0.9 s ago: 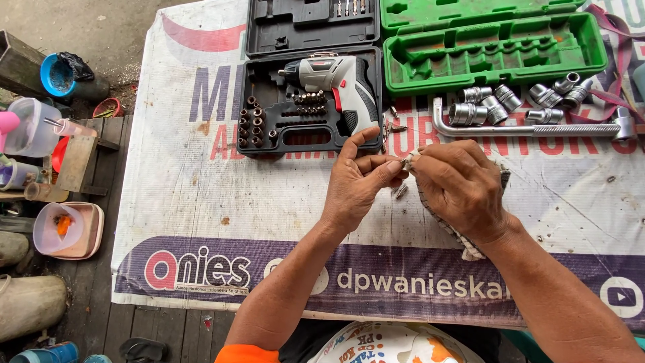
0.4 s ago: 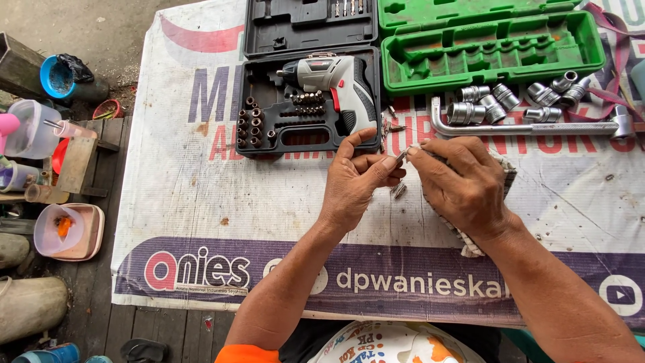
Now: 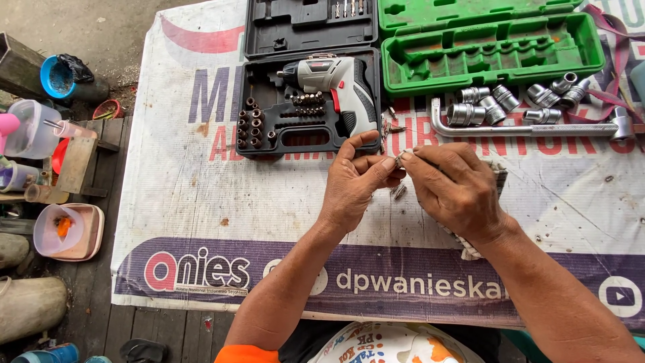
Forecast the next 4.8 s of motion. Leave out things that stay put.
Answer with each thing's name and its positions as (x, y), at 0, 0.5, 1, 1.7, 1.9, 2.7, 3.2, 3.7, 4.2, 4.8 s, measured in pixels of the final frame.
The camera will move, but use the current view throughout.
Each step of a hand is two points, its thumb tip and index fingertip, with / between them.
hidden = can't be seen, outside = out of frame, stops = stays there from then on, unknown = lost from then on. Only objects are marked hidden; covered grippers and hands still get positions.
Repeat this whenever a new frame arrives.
dirty checkered rag: (463, 210) (466, 206) (462, 209) (456, 215) (453, 215) (455, 217) (454, 218) (452, 221) (454, 222) (462, 209)
right hand: (413, 161)/(402, 159) (424, 156)/(410, 151) (416, 160)/(408, 162) (410, 162)/(404, 152) (420, 155)/(415, 148) (418, 156)/(415, 156) (414, 159)/(411, 155) (410, 164)/(406, 157) (413, 164)/(410, 162) (412, 161)/(405, 158)

